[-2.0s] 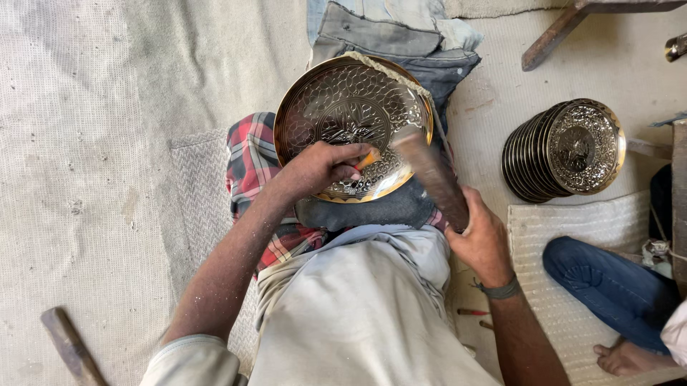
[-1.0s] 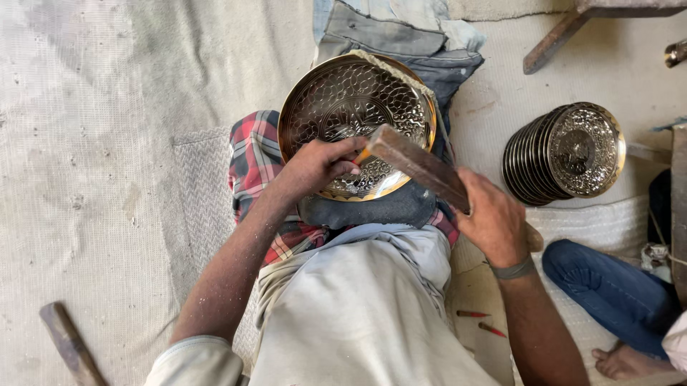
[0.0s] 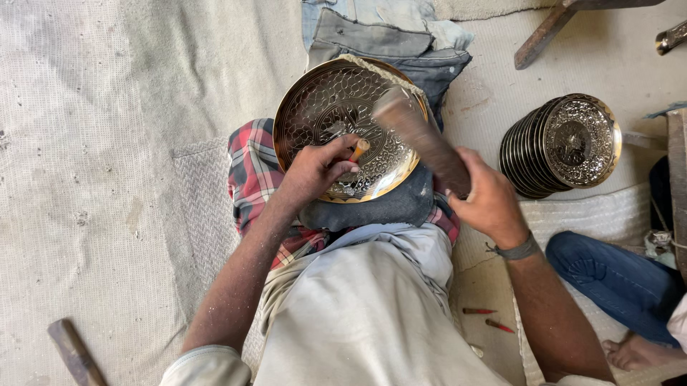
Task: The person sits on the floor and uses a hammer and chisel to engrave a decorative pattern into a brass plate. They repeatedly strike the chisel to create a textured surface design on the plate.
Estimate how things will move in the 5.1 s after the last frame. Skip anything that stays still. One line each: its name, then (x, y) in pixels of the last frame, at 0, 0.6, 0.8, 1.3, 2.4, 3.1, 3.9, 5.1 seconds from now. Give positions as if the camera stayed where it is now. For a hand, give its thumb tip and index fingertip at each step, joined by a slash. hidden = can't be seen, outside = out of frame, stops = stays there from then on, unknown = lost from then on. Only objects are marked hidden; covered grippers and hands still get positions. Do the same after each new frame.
wooden mallet stick: (435, 152) (477, 145) (453, 147) (448, 156) (465, 151) (439, 170) (450, 170) (437, 174)
left hand: (359, 169)/(359, 136) (359, 168)/(363, 136) (359, 169)/(364, 136) (361, 169)/(364, 137) (361, 174)/(369, 144) (363, 173)/(374, 146) stops
right hand: (447, 192)/(454, 151) (449, 190)/(466, 152) (451, 190)/(464, 150) (453, 199)/(462, 158) (446, 195)/(461, 161) (454, 203)/(460, 165) (450, 206)/(462, 170) (442, 210)/(457, 178)

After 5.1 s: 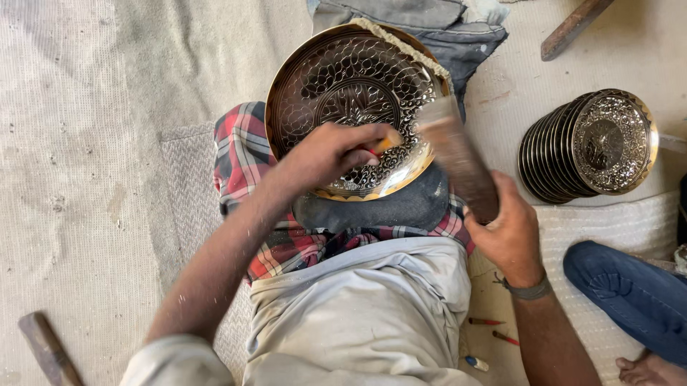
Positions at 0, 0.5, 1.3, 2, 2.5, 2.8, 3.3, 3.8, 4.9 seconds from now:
wooden mallet stick: (464, 167) (515, 100) (458, 131) (457, 147) (471, 70) (544, 112) (525, 125) (522, 116) (519, 119)
small orange-handled chisel: (382, 145) (354, 148) (354, 150) (358, 154) (323, 141) (357, 126) (365, 136) (366, 137) (369, 141)
left hand: (378, 164)/(394, 133) (357, 169)/(350, 134) (356, 169)/(353, 133) (359, 174)/(359, 136) (337, 157)/(318, 121) (357, 149)/(355, 109) (363, 157)/(369, 119) (363, 158)/(369, 116) (364, 163)/(376, 126)
right hand: (467, 210)/(489, 173) (455, 153)/(501, 89) (482, 187)/(484, 115) (484, 194)/(480, 133) (433, 131)/(466, 85) (448, 139)/(498, 99) (465, 176)/(492, 139) (474, 179)/(488, 139) (472, 185)/(486, 147)

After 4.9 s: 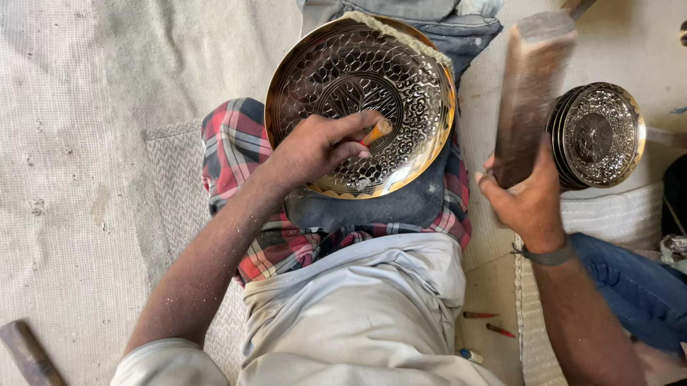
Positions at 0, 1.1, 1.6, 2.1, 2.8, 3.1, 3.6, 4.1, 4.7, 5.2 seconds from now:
wooden mallet stick: (526, 113) (482, 148) (488, 159) (554, 151) (443, 126) (471, 149) (472, 158) (537, 126) (502, 145) (493, 148)
small orange-handled chisel: (375, 134) (374, 139) (377, 140) (344, 139) (346, 135) (345, 138) (346, 141) (382, 136) (390, 136) (392, 142)
left hand: (370, 157)/(382, 119) (368, 157)/(385, 121) (368, 157)/(389, 122) (352, 151)/(336, 119) (348, 153)/(338, 121) (350, 153)/(343, 120) (351, 155)/(346, 123) (378, 157)/(389, 119) (382, 156)/(401, 119) (384, 159)/(403, 123)
right hand: (477, 179)/(492, 140) (475, 184)/(493, 166) (473, 201)/(491, 162) (451, 171)/(494, 137) (490, 156)/(462, 109) (483, 174)/(458, 120) (477, 177)/(460, 116) (449, 160)/(484, 117) (490, 174)/(510, 144) (489, 184)/(505, 154)

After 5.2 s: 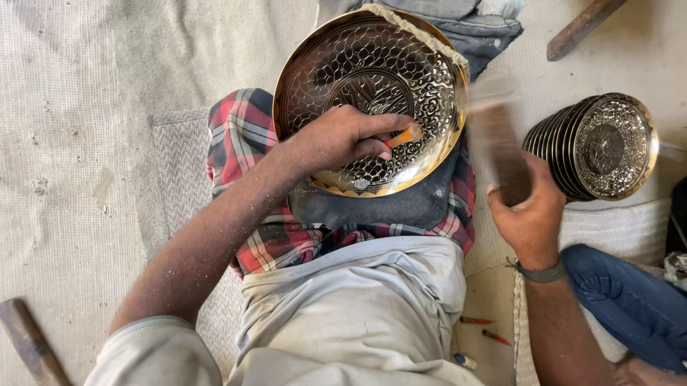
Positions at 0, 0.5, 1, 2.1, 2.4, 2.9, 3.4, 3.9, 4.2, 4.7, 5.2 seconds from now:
wooden mallet stick: (502, 150) (483, 162) (503, 169) (407, 127) (396, 113) (451, 144) (450, 141) (441, 141) (435, 146) (437, 153) (441, 150)
small orange-handled chisel: (400, 138) (403, 142) (402, 147) (317, 154) (316, 153) (318, 158) (321, 158) (323, 159) (321, 156) (356, 151) (361, 144)
left hand: (391, 156)/(413, 120) (392, 162)/(417, 128) (387, 161)/(418, 131) (332, 165)/(308, 144) (331, 165)/(308, 144) (331, 166)/(312, 144) (331, 167)/(311, 142) (333, 168)/(313, 141) (330, 169)/(315, 141) (353, 171)/(356, 136) (359, 166)/(362, 129)
right hand: (495, 187)/(514, 157) (488, 192)/(509, 166) (481, 204)/(500, 175) (433, 157)/(425, 98) (444, 147)/(407, 92) (456, 145)/(406, 107) (458, 140)/(406, 102) (450, 142)/(409, 106) (452, 170)/(419, 114) (452, 199)/(464, 136) (462, 187)/(464, 134)

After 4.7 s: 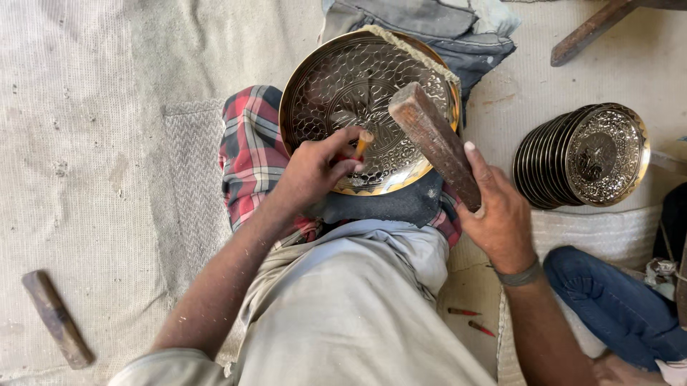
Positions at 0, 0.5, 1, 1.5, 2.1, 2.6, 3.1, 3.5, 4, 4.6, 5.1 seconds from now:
wooden mallet stick: (443, 153) (448, 149) (454, 151) (465, 148) (451, 180) (495, 108) (453, 124) (453, 156) (443, 145) (526, 123) (467, 91)
small orange-handled chisel: (362, 147) (367, 140) (368, 138) (368, 142) (369, 144) (352, 136) (352, 137) (352, 139) (350, 130) (382, 134) (358, 101)
left hand: (358, 167)/(363, 132) (364, 162)/(369, 125) (365, 160)/(371, 123) (364, 163)/(372, 127) (360, 160)/(376, 128) (355, 159)/(347, 122) (355, 159)/(348, 123) (354, 159)/(349, 123) (355, 146)/(352, 113) (377, 151)/(384, 119) (361, 122)/(358, 90)
right hand: (455, 199)/(472, 138) (467, 186)/(472, 135) (465, 195)/(483, 130) (462, 202)/(472, 142) (460, 207)/(478, 148) (473, 166)/(509, 99) (459, 176)/(462, 109) (461, 184)/(464, 117) (458, 189)/(469, 126) (486, 166)/(525, 125) (441, 141)/(479, 102)

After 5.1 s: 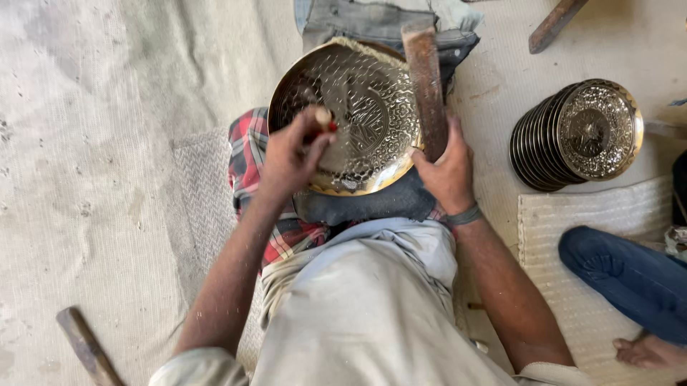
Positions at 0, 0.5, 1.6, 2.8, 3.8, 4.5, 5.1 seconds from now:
wooden mallet stick: (427, 99) (504, 112) (403, 92) (449, 145) (436, 147) (443, 162) (407, 114)
small orange-handled chisel: (326, 120) (329, 156) (330, 151) (342, 156) (345, 151) (343, 153) (328, 151)
left hand: (333, 139)/(325, 110) (343, 170)/(325, 146) (340, 168)/(322, 142) (350, 171)/(335, 143) (347, 172)/(338, 142) (346, 169)/(340, 143) (336, 167)/(322, 140)
right hand: (411, 148)/(440, 107) (414, 144)/(452, 107) (440, 147)/(406, 99) (469, 163)/(427, 113) (456, 170)/(444, 110) (466, 189)/(446, 133) (441, 155)/(440, 90)

